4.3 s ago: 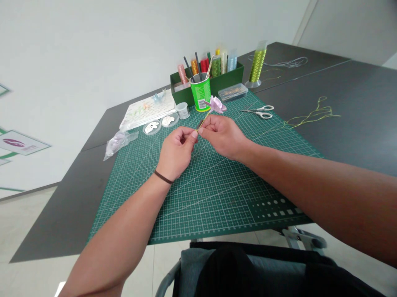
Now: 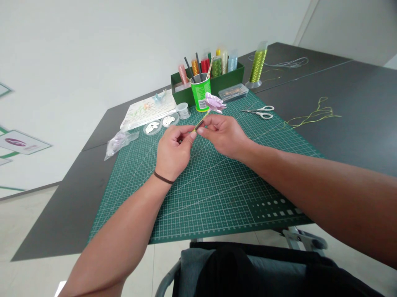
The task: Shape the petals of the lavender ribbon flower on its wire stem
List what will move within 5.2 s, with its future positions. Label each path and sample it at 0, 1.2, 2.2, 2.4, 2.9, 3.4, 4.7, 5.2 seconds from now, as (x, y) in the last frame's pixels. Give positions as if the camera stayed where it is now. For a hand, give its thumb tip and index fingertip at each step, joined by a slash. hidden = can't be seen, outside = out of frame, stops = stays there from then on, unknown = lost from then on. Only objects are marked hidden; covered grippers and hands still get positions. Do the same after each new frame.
left hand: (195, 131)/(194, 130) (192, 131)/(195, 137) (199, 131)/(196, 134) (196, 131)/(195, 134) (191, 128)/(194, 139) (192, 128)/(195, 138) (194, 134)/(198, 137) (195, 132)/(197, 133)

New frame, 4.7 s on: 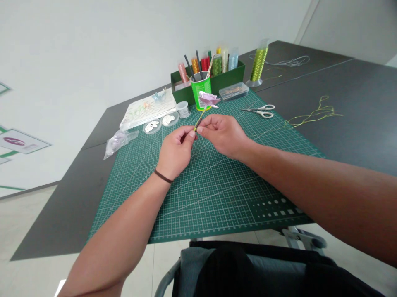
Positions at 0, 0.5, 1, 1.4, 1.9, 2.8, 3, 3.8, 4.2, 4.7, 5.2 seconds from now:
left hand: (194, 133)/(198, 136) (195, 131)/(197, 132) (196, 131)/(195, 131) (199, 131)/(195, 132) (196, 129)/(196, 133) (196, 129)/(193, 128) (195, 128)/(196, 130) (194, 129)/(194, 128) (194, 129)/(195, 133) stops

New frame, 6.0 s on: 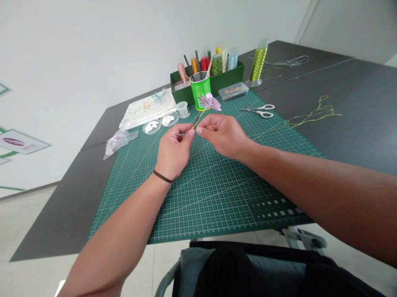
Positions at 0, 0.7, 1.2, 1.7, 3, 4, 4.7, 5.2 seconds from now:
lavender ribbon flower on stem: (209, 103) (209, 103) (208, 100) (207, 101) (147, 93) (136, 103) (138, 107) (131, 107)
left hand: (194, 130)/(194, 128) (197, 132)/(195, 129) (192, 131)/(196, 134) (197, 130)/(195, 130) (163, 115)/(162, 119) (153, 119)/(151, 120) (153, 118)/(149, 122) (148, 120)/(145, 122)
right hand: (191, 131)/(200, 133) (193, 132)/(199, 135) (192, 131)/(199, 133) (192, 131)/(198, 133) (203, 127)/(204, 130) (220, 118)/(219, 127) (229, 117)/(229, 122) (277, 96)/(278, 99)

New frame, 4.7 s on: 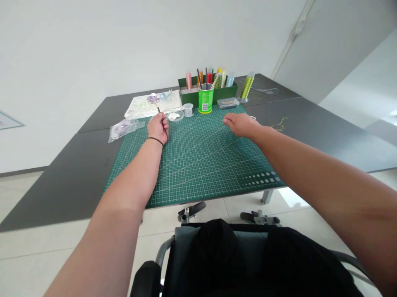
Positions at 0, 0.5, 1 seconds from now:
lavender ribbon flower on stem: (154, 100) (148, 99) (130, 111)
left hand: (164, 112)/(161, 114) (159, 113)/(157, 113) (144, 117)/(145, 118)
right hand: (225, 121)/(223, 125) (258, 111)/(258, 113) (267, 109)/(266, 109)

